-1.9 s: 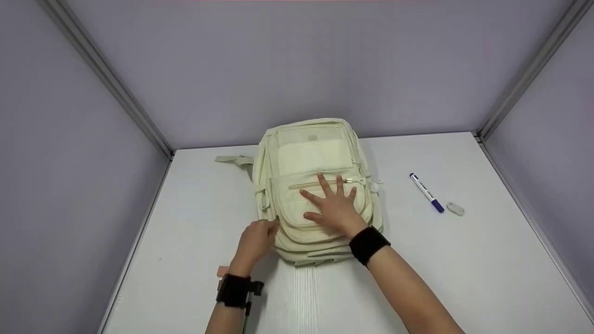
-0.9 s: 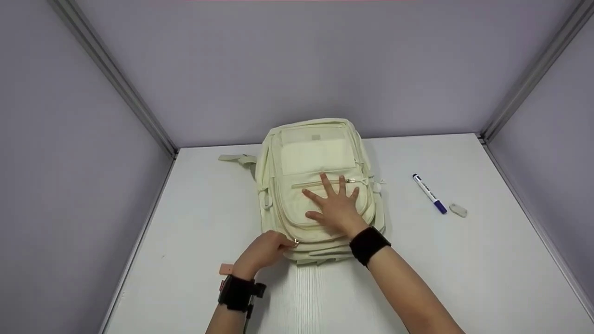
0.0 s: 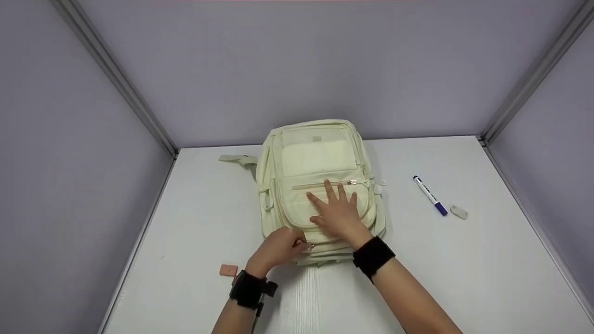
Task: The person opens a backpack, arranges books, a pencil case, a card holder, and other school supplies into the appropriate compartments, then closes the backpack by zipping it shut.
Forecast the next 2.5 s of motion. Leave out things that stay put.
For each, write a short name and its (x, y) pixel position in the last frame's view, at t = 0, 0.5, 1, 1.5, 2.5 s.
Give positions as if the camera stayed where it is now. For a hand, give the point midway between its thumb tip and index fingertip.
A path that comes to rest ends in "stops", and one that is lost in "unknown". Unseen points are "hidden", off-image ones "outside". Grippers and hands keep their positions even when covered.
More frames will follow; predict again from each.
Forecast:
right hand: (307, 207) (304, 241) (307, 252) (311, 246) (350, 242)

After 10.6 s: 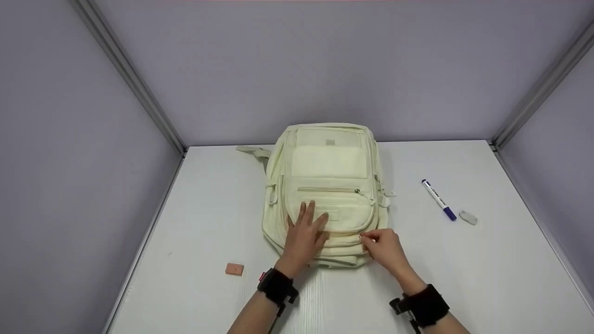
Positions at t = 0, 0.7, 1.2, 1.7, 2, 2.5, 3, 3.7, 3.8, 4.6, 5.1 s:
left hand: (326, 224) (326, 225) (322, 230) (330, 239) (329, 239) (328, 240) (318, 240) (286, 231) (284, 228) (274, 198) (279, 184)
right hand: (359, 238) (330, 241) (327, 245) (326, 252) (336, 238) (337, 231) stops

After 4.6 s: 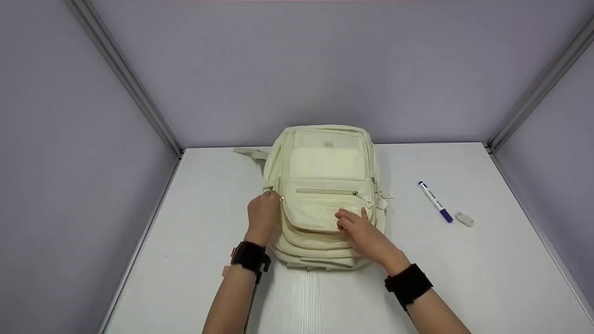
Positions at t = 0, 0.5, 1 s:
left hand: (272, 200) (276, 186) (276, 183)

